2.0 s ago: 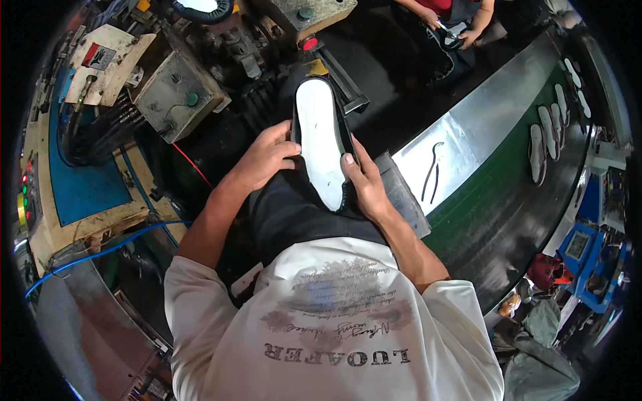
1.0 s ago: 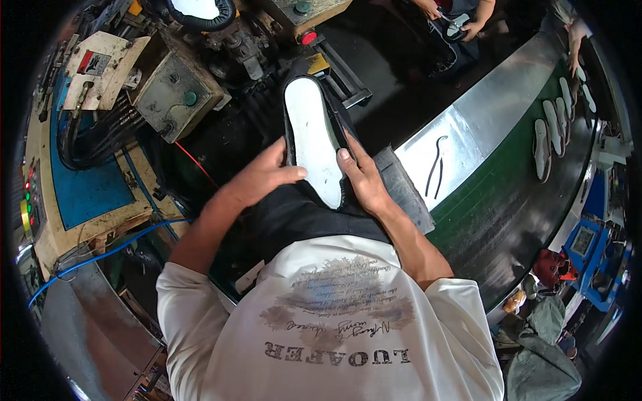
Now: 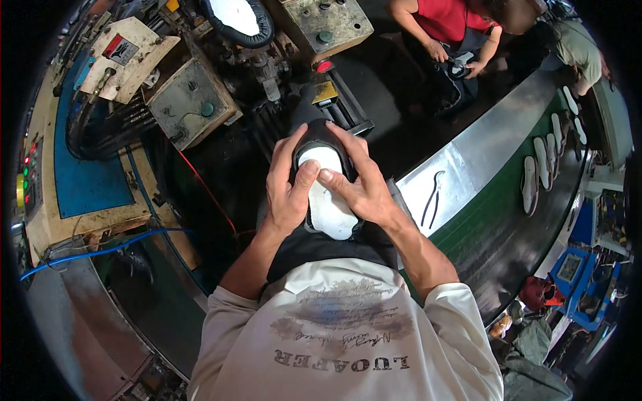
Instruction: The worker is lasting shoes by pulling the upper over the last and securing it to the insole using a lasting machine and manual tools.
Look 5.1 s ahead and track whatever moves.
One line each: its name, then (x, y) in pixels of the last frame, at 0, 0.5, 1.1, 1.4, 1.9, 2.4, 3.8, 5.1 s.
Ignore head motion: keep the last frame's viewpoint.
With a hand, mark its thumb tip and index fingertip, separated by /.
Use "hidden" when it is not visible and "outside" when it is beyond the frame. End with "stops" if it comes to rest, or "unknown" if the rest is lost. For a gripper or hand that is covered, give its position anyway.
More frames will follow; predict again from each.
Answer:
black shoe with white insole: (325, 185) (316, 185) (323, 184) (332, 181) (330, 174) (330, 162) outside outside
black shoe with white insole: (237, 16) (237, 16) (237, 16) (237, 16) (237, 16) (237, 16) (167, 136) (245, 168)
left hand: (317, 163)/(307, 130) (296, 152)/(290, 129) (303, 147)/(299, 127) (303, 148)/(305, 129) (322, 167)/(308, 141) (325, 195)/(323, 161) (144, 174)/(195, 139) (228, 166)/(254, 161)
right hand: (318, 179)/(329, 129) (317, 170)/(325, 122) (314, 162)/(313, 118) (328, 152)/(321, 120) (330, 170)/(343, 134) (345, 222)/(326, 191) (238, 42)/(222, 16) (207, 11)/outside

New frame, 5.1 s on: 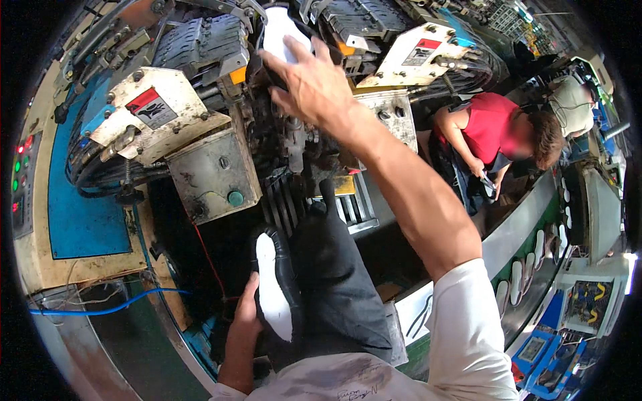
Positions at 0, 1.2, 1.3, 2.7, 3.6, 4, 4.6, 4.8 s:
black shoe with white insole: (284, 42) hidden hidden (309, 121) stops
black shoe with white insole: (275, 288) (330, 328) (326, 328) hidden hidden hidden hidden hidden
brown shoe with white insole: (502, 299) (502, 299) (502, 299) (502, 299) (490, 318) (455, 349) (377, 322) (347, 334)
left hand: (254, 273)/(277, 270) (317, 347)/(308, 294) (317, 348)/(304, 296) (370, 293)/(379, 288) (295, 272)/(301, 267) (393, 297)/(402, 286) (360, 289)/(363, 263) (334, 300)/(334, 263)
right hand: (272, 91)/(263, 51) (348, 266)/(341, 234) (338, 273)/(337, 236) (407, 376)/(408, 378) (471, 314)/(485, 311) (439, 342)/(441, 338) (371, 330)/(379, 297) (349, 342)/(363, 302)

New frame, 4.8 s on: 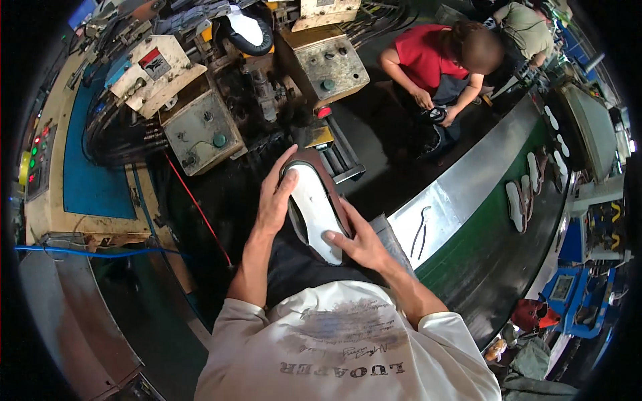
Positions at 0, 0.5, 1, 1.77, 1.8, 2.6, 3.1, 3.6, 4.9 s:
black shoe with white insole: (246, 30) (246, 30) (246, 30) (246, 30) (246, 30) (246, 30) (246, 30) (246, 30) (206, 229)
brown shoe with white insole: (317, 209) (326, 211) (327, 206) (340, 207) (340, 208) (332, 202) (330, 190) (323, 187) (251, 41)
left hand: (296, 172)/(296, 150) (307, 171)/(304, 156) (305, 175)/(308, 155) (319, 179)/(318, 165) (320, 179)/(318, 165) (319, 230)/(319, 208) (304, 169)/(293, 151) (293, 158)/(296, 157) (181, 226)/(224, 210)
right hand: (328, 231)/(338, 195) (310, 192)/(320, 154) (325, 194)/(324, 149) (331, 178)/(329, 157) (331, 178)/(329, 157) (343, 234)/(351, 202) (341, 247)/(328, 221) (342, 245)/(329, 226) (245, 95)/(244, 65)

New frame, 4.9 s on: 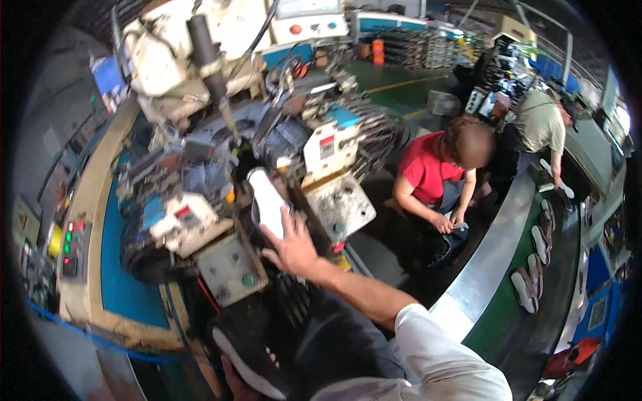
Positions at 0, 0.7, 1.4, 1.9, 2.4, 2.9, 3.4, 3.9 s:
black shoe with white insole: (246, 361) (287, 352) (303, 327) (293, 319) (317, 331) (278, 359) (164, 380) hidden
brown shoe with white insole: (269, 204) (261, 187) (246, 163) hidden hidden hidden (258, 185) (258, 185)
left hand: (220, 352)/(258, 342) (268, 343)/(290, 338) (284, 317)/(304, 316) (274, 311)/(291, 306) (313, 351)/(303, 319) (295, 379)/(261, 357) (188, 385)/(172, 379) (330, 319)/(333, 311)
right hand: (269, 252)/(265, 224) (265, 231)/(256, 204) (245, 196)/(240, 175) (314, 315)/(313, 311) (329, 322)/(327, 307) (280, 350)/(282, 330) (326, 329)/(325, 325) (466, 355)/(465, 354)

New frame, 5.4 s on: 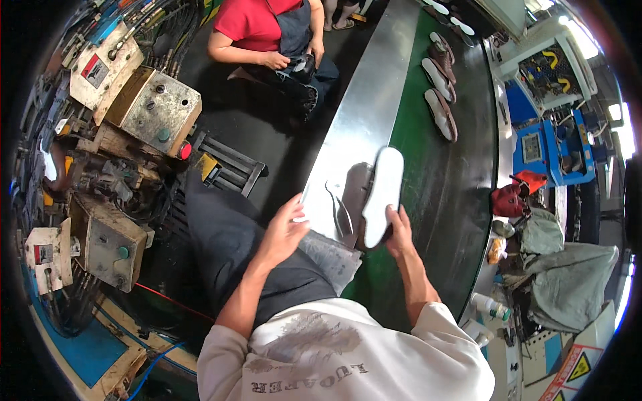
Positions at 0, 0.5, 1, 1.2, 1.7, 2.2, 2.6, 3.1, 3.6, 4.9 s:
brown shoe with white insole: (380, 198) (216, 255) (204, 289) (202, 290) (207, 288) (205, 283) (227, 265) (234, 259) (228, 255) (213, 258)
left hand: (306, 225)/(298, 198) (201, 252)/(193, 228) (191, 275)/(166, 237) (181, 271)/(169, 238) (180, 261)/(171, 242) (185, 262)/(175, 238) (184, 248)/(185, 225) (207, 236)/(201, 221) (241, 274)/(225, 251) (181, 236)/(182, 231)
right hand: (390, 207)/(386, 201) (253, 249)/(248, 228) (197, 275)/(180, 229) (196, 280)/(177, 235) (199, 275)/(177, 238) (204, 276)/(176, 227) (206, 243)/(193, 212) (209, 232)/(206, 205) (254, 273)/(248, 239) (264, 290)/(236, 284)

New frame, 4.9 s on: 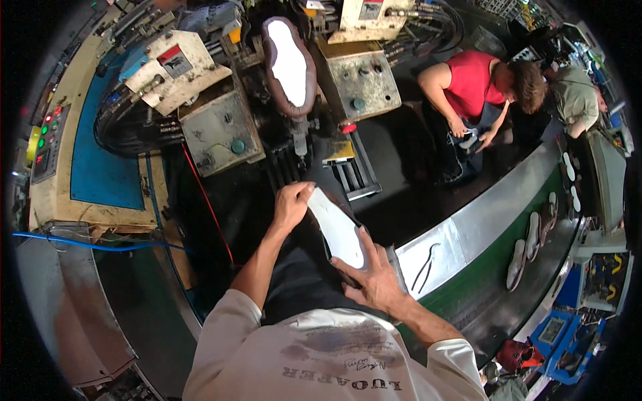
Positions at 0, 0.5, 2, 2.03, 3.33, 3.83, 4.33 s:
brown shoe with white insole: (288, 65) (288, 65) (235, 218) (238, 219) (287, 168) (324, 209) (334, 224)
brown shoe with white insole: (336, 229) (354, 221) (281, 51) (281, 51) (266, 36) hidden hidden
left hand: (311, 186)/(312, 184) (292, 150)/(301, 152) (200, 241)/(232, 219) (204, 239)/(236, 218) (285, 202)/(264, 162) (324, 241)/(301, 191) (335, 259)/(311, 206)
right hand: (349, 285)/(336, 263) (364, 277)/(356, 250) (273, 110)/(269, 73) (273, 110)/(269, 73) (270, 150)/(298, 114) (339, 203)/(330, 190) (340, 232)/(342, 213)

